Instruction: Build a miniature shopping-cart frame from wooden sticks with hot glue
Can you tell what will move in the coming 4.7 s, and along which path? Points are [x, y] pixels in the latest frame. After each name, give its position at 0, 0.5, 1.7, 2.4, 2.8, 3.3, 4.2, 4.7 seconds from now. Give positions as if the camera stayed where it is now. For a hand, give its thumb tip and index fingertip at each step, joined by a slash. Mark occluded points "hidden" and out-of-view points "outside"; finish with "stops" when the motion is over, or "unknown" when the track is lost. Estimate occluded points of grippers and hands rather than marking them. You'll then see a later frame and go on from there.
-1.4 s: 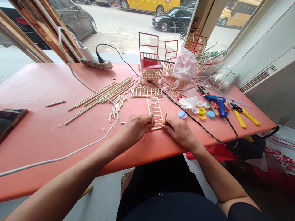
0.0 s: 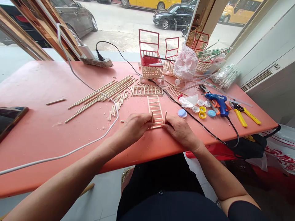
ladder-shaped wooden stick frame with two upright posts: [156, 112] [156, 112] [156, 112] [156, 113] [156, 113] [156, 113] [156, 113] [149, 106]
left hand: [153, 123]/[151, 127] [152, 122]/[151, 127] [152, 123]/[151, 127] [151, 124]/[151, 128] [152, 123]/[151, 127] [152, 123]/[152, 127] [152, 122]/[150, 127] [148, 114]/[148, 117]
right hand: [162, 122]/[165, 127] [162, 122]/[165, 127] [162, 123]/[164, 127] [161, 124]/[164, 126] [161, 124]/[164, 126] [161, 124]/[164, 126] [163, 123]/[165, 126] [159, 114]/[160, 116]

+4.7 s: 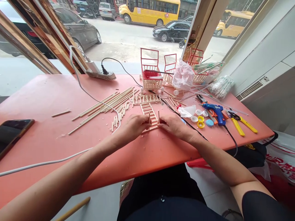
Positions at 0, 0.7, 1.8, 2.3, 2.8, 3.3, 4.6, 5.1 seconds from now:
left hand: [149, 124]/[149, 128] [149, 125]/[150, 130] [148, 125]/[148, 131] [149, 126]/[146, 132] [145, 129]/[143, 131] [146, 129]/[147, 132] unknown

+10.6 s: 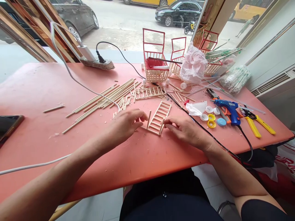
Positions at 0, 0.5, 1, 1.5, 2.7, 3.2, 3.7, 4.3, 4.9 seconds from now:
short wooden stick: [143, 128] [144, 127] [147, 127] hidden [153, 128] [148, 120] [147, 120] [147, 119] [152, 123]
left hand: [141, 122]/[144, 124] [140, 122]/[142, 127] [147, 126]/[145, 128] [148, 126]/[145, 129] [152, 126]/[148, 129] [150, 126]/[148, 130] [149, 127]/[149, 131] [149, 126]/[149, 130] [153, 123]/[150, 127]
right hand: [166, 126]/[161, 127] [165, 126]/[164, 128] [163, 132]/[162, 133] [161, 134]/[160, 134] stops

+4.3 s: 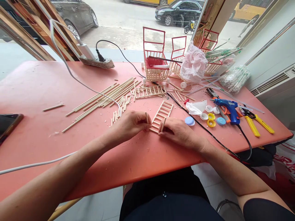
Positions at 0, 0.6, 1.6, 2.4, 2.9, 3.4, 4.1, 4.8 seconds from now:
short wooden stick: [147, 118] [153, 122] [155, 123] stops
left hand: [149, 125]/[149, 129] [154, 122]/[151, 125] stops

